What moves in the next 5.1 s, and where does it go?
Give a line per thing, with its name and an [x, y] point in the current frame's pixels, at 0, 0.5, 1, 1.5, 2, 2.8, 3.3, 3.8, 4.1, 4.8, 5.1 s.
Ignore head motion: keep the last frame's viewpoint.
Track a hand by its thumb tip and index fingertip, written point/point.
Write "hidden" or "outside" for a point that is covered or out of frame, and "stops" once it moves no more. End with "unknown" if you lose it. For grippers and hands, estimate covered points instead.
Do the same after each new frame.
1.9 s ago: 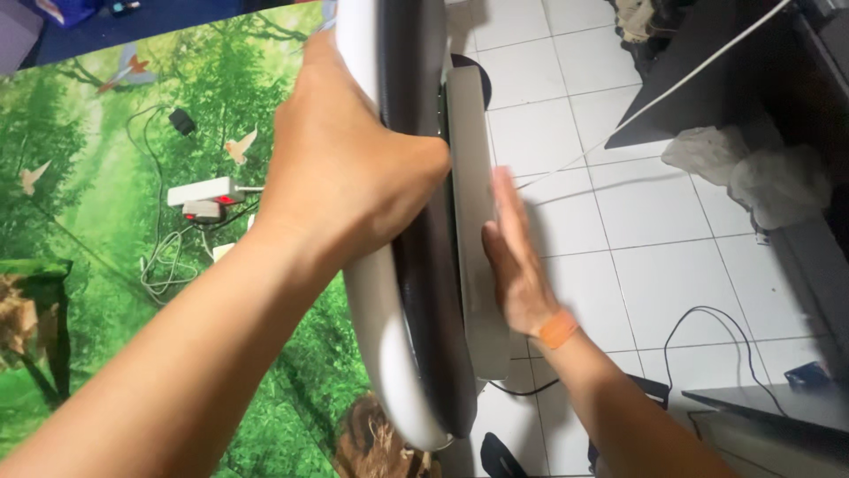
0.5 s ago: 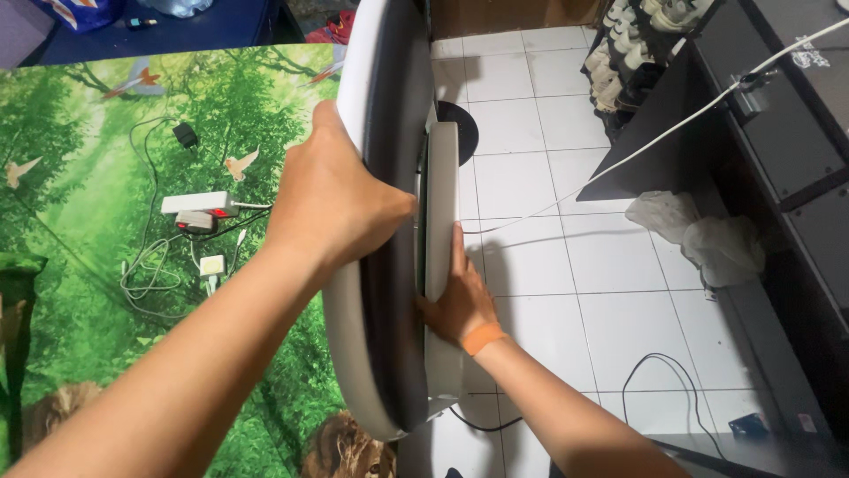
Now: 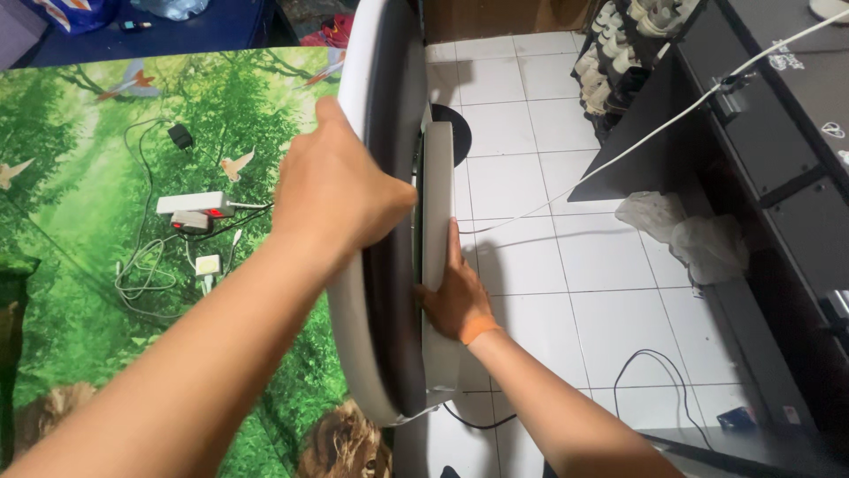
black and white folding chair: [403, 244] [412, 259] [405, 255] [380, 257] [365, 201] [372, 209] [374, 195] [369, 196] [370, 187] [358, 197] [353, 207]
left hand: [390, 191]/[331, 126] [406, 200]/[336, 124] [400, 196]/[330, 127] [349, 216]/[277, 136] [367, 297]/[245, 202] [366, 263]/[265, 183] [359, 259]/[262, 188] [352, 264]/[254, 186] [355, 262]/[253, 181] [340, 258]/[249, 196] [333, 258]/[252, 197]
right hand: [415, 290]/[461, 216] [421, 289]/[461, 217] [423, 286]/[460, 216] [460, 161]/[473, 151] [413, 95]/[397, 73] [405, 43]/[364, 82] [400, 62]/[368, 94] [392, 36]/[358, 84] [390, 38]/[358, 79] [393, 74]/[363, 83] [391, 89]/[387, 63]

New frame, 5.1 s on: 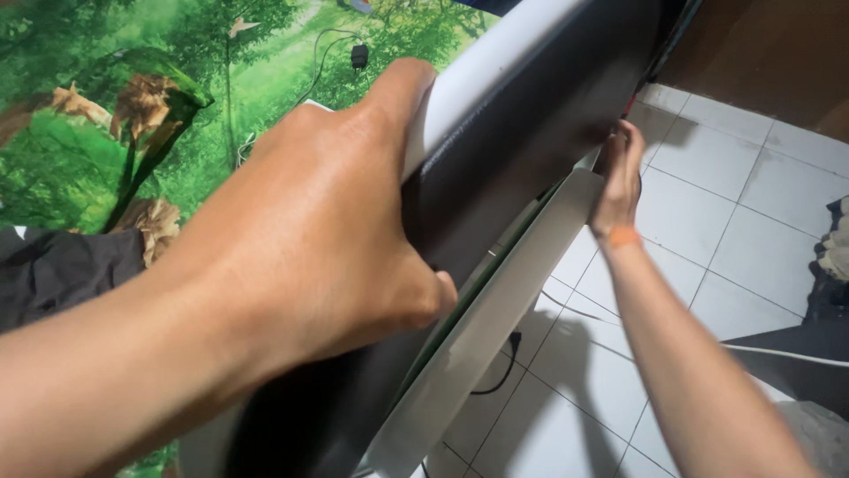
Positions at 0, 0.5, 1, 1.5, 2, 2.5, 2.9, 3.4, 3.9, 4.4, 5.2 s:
black and white folding chair: [484, 228] [472, 236] [448, 276] [447, 270] [435, 265] [431, 274] [433, 277] [441, 304] [442, 294] [439, 287] [443, 282]
left hand: [426, 278]/[406, 151] [428, 270]/[409, 151] [446, 262]/[414, 123] [443, 251]/[404, 113] [430, 259]/[386, 118] [446, 262]/[396, 122] [457, 239]/[412, 105] [457, 229]/[433, 125] [458, 255]/[441, 194] [452, 237]/[445, 178] [458, 234]/[435, 181]
right hand: [617, 146]/[633, 118] [572, 220]/[588, 188] [514, 291]/[538, 256] [465, 346]/[504, 304] [425, 388]/[457, 361] [438, 402]/[493, 342] [435, 405]/[445, 349] [415, 395]/[436, 335] [414, 395]/[428, 346] [418, 392]/[439, 350] [422, 397]/[443, 361]

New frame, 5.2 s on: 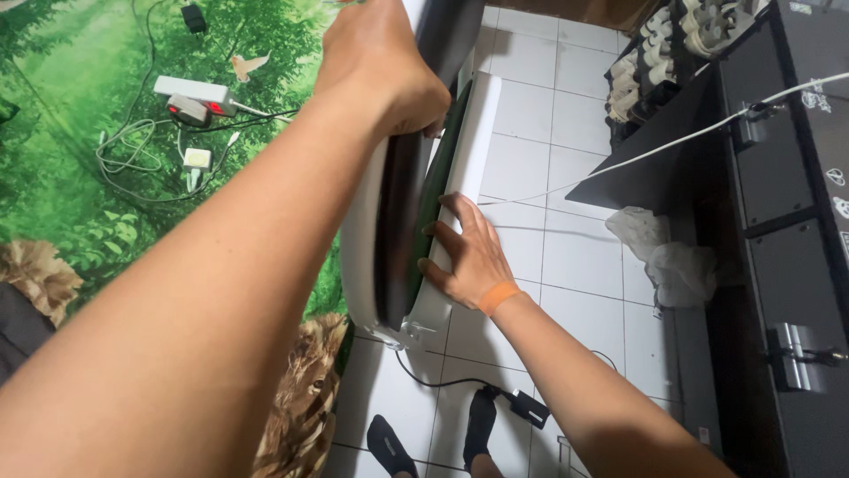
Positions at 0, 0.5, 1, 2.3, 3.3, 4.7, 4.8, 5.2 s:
black and white folding chair: [418, 166] [416, 167] [414, 173] [409, 176] [427, 206] [478, 243] stops
left hand: [430, 114]/[394, 73] [433, 123]/[392, 63] [426, 125]/[385, 64] [423, 121]/[390, 78] [433, 144]/[401, 29] [470, 192]/[443, 116] [472, 193]/[445, 118] [472, 195]/[450, 128]
right hand: [424, 268]/[429, 237] [428, 269]/[434, 239] [429, 273]/[434, 244] [438, 274]/[438, 243] [510, 305]/[507, 271] [593, 376]/[586, 340] [594, 380]/[587, 344] [601, 385]/[593, 351]

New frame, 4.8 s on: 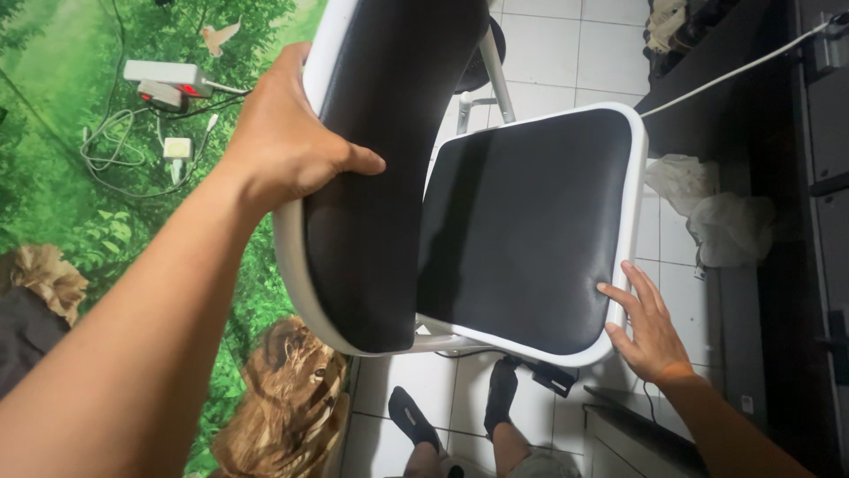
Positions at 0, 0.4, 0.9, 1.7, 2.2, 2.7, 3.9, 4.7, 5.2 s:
black and white folding chair: [435, 206] [445, 203] [441, 201] [449, 199] [450, 208] [455, 223] [458, 218] [461, 219] [465, 209]
left hand: [379, 165]/[324, 59] [380, 167]/[339, 70] [379, 168]/[335, 73] [367, 174]/[336, 100] [367, 178]/[342, 130] [361, 191]/[334, 142] [393, 188]/[362, 145] [400, 186]/[373, 145] [399, 168]/[377, 132]
right hand: [610, 330]/[603, 290] [619, 336]/[613, 294] [621, 335]/[616, 297] [619, 342]/[616, 308] [627, 356]/[624, 321] [636, 369]/[631, 335] [636, 380]/[636, 333] [621, 395]/[638, 334] [615, 347]/[636, 349]

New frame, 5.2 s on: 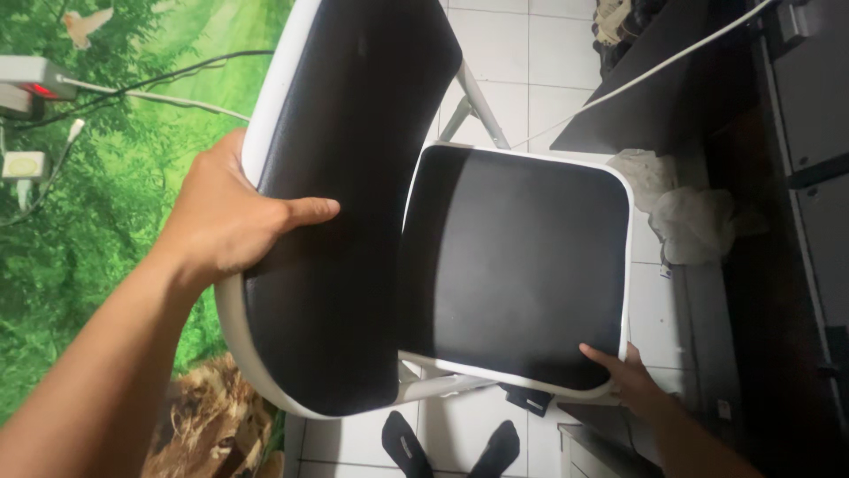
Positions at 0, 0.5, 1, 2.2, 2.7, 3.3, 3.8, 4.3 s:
black and white folding chair: [418, 228] [412, 224] [421, 183] [416, 198] [417, 209] [417, 216] [417, 217] [422, 185]
left hand: [326, 211]/[294, 163] [314, 204]/[275, 155] [331, 66]/[271, 34] [322, 157]/[239, 90] [330, 165]/[256, 106] [328, 152]/[268, 136] [309, 167]/[264, 104] [294, 147]/[234, 58]
right hand: [587, 350]/[606, 344] [586, 338]/[620, 332] [596, 277]/[646, 271] [590, 314]/[621, 316] [592, 318]/[625, 311] [594, 330]/[625, 318] [590, 294]/[593, 303] [590, 283]/[613, 304]

